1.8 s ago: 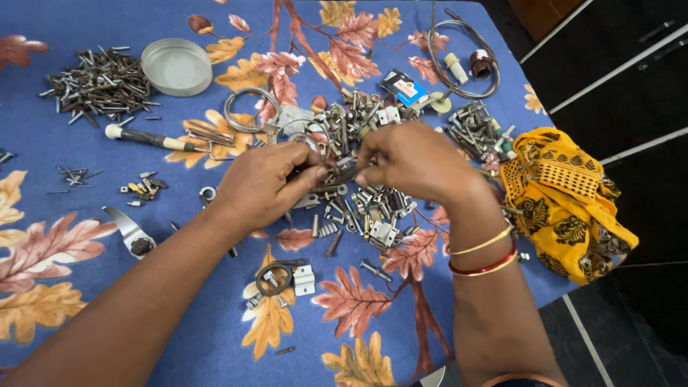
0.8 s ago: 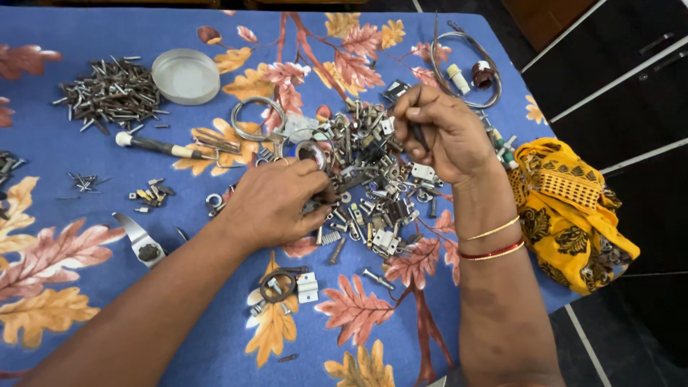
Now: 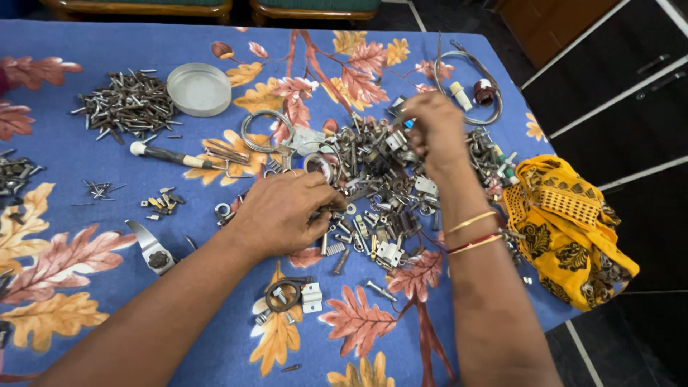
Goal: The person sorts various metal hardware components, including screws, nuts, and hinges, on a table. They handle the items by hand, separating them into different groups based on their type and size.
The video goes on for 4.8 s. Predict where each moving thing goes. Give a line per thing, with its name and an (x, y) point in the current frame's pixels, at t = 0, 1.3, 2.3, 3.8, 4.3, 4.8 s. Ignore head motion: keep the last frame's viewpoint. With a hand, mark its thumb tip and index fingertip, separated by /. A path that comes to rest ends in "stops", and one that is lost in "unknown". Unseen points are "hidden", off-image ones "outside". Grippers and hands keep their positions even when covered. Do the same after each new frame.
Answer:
long thin bolt: (409, 123) (443, 121) (378, 122) (484, 148) hidden hidden
right hand: (408, 110)/(410, 107) (442, 91)/(431, 99) (386, 114)/(379, 124) (498, 143)/(489, 133) (416, 116)/(413, 107) (384, 133)/(380, 121)

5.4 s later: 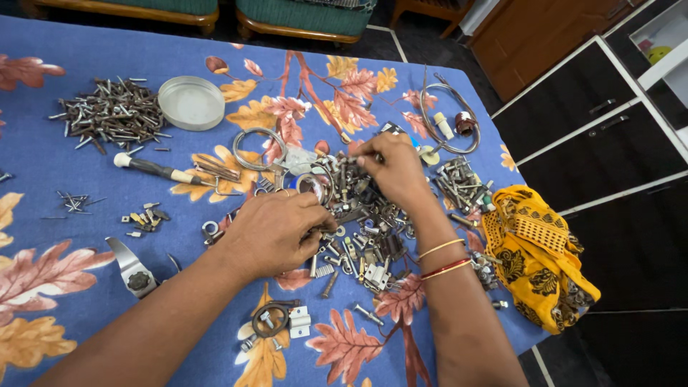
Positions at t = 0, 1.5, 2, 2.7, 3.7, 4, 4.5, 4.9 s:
bunch of brass and steel fittings: hidden hidden (414, 165) hidden hidden hidden (404, 163) (336, 166)
blue tape roll: (311, 187) (311, 187) (311, 187) (296, 174) stops
left hand: (317, 238)/(330, 231) (318, 239)/(328, 229) (317, 238)/(329, 230) (313, 214)/(318, 194) (316, 226)/(323, 200) (317, 221)/(315, 208) (278, 155)/(284, 162) (270, 152)/(279, 168)
right hand: (361, 162)/(359, 153) (360, 173)/(367, 164) (429, 136)/(412, 141) (379, 247)/(393, 220) (355, 221)/(351, 197) (346, 215)/(356, 201) (413, 158)/(401, 151) (322, 169)/(334, 163)

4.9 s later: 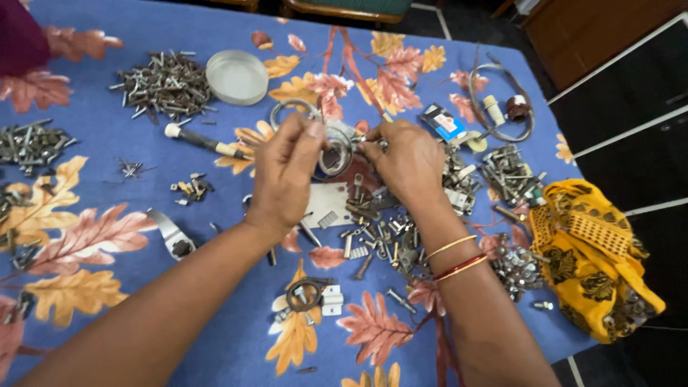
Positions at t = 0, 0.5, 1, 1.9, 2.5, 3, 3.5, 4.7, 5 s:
bunch of brass and steel fittings: (376, 143) (370, 146) (485, 142) (421, 108) (349, 84) stops
left hand: (310, 127)/(319, 144) (371, 207)/(359, 194) (344, 206)/(343, 194) outside (97, 160)/(132, 125) (259, 261)/(274, 129) (416, 230)/(443, 186) (391, 249)/(402, 228) (391, 245)/(406, 217)
right hand: (361, 147)/(374, 140) (362, 153)/(372, 142) (500, 101)/(482, 122) (403, 120)/(405, 97) (360, 77)/(348, 67) (431, 139)/(426, 122) (471, 152)/(469, 139) (458, 168)/(460, 147) (438, 192)/(430, 171)

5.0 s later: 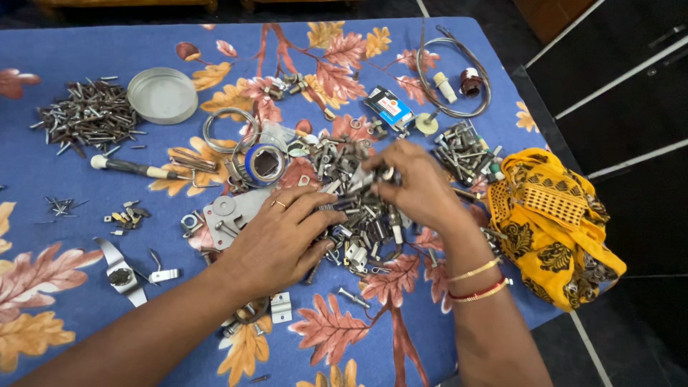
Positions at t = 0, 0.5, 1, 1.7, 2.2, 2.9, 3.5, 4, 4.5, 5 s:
small blue bushing: hidden hidden hidden hidden hidden hidden hidden (324, 222) (314, 218) (313, 206)
left hand: (328, 246)/(340, 216) (332, 249)/(338, 222) (329, 247)/(334, 222) (322, 242)/(326, 220) (318, 240)/(325, 215) (322, 239)/(329, 195) (322, 240)/(319, 204) (323, 240)/(324, 212) (313, 231)/(308, 211) (310, 216)/(310, 198)
right hand: (380, 185)/(369, 164) (378, 164)/(372, 151) (388, 146)/(387, 144) (365, 167)/(369, 166) (410, 155)/(409, 146) (366, 180)/(377, 178) (364, 215)/(367, 198) (370, 185)/(380, 176) (368, 252)/(365, 216) (361, 188)/(370, 179)

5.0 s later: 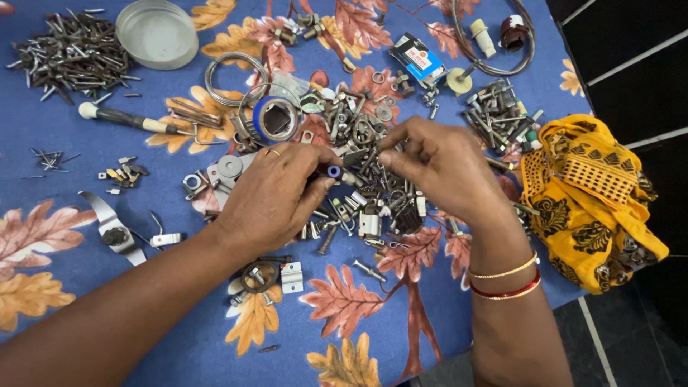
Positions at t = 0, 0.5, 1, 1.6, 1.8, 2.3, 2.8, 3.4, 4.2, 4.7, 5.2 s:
small blue bushing: (333, 171) (377, 138) hidden hidden hidden hidden hidden hidden hidden hidden hidden
long silver bolt: hidden hidden hidden (396, 169) (384, 171) (366, 170) (363, 160) (449, 103) (496, 123) hidden hidden
left hand: (329, 182)/(330, 162) (341, 205)/(345, 183) (337, 213)/(334, 197) (333, 197)/(333, 182) (349, 219)/(363, 196) (352, 205)/(339, 186) (356, 198)/(340, 173) (351, 194)/(351, 167) (353, 211)/(361, 191) (350, 215)/(361, 196) (349, 215)/(359, 196)
right hand: (388, 153)/(399, 143) (389, 145)/(404, 133) (390, 210)/(384, 183) (392, 144)/(396, 148) (386, 149)/(384, 152) (377, 156)/(364, 156) (385, 138)/(377, 139) (445, 112)/(451, 99) (483, 135)/(486, 125) (480, 138)/(485, 130) (488, 124)/(503, 126)

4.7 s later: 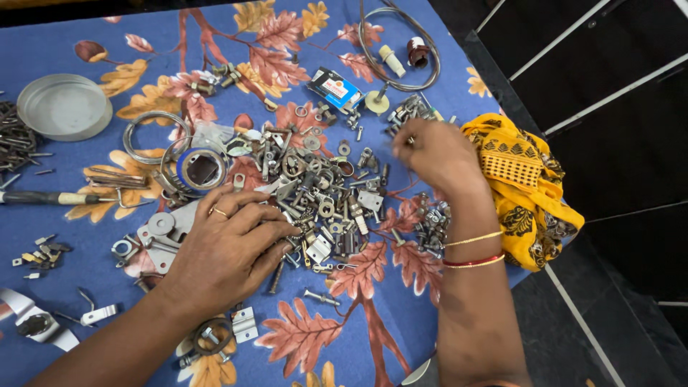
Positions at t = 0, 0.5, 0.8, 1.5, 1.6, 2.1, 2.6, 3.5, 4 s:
handful of small screws: hidden hidden hidden (370, 149) (368, 151) (410, 152) hidden hidden hidden
right hand: (398, 153)/(402, 145) (401, 140)/(416, 139) (386, 171)/(397, 165) (378, 147)/(377, 151) (377, 150)/(376, 153) (388, 125)/(397, 135) (353, 166)/(360, 163) (360, 173)/(368, 167) (351, 162)/(362, 161)

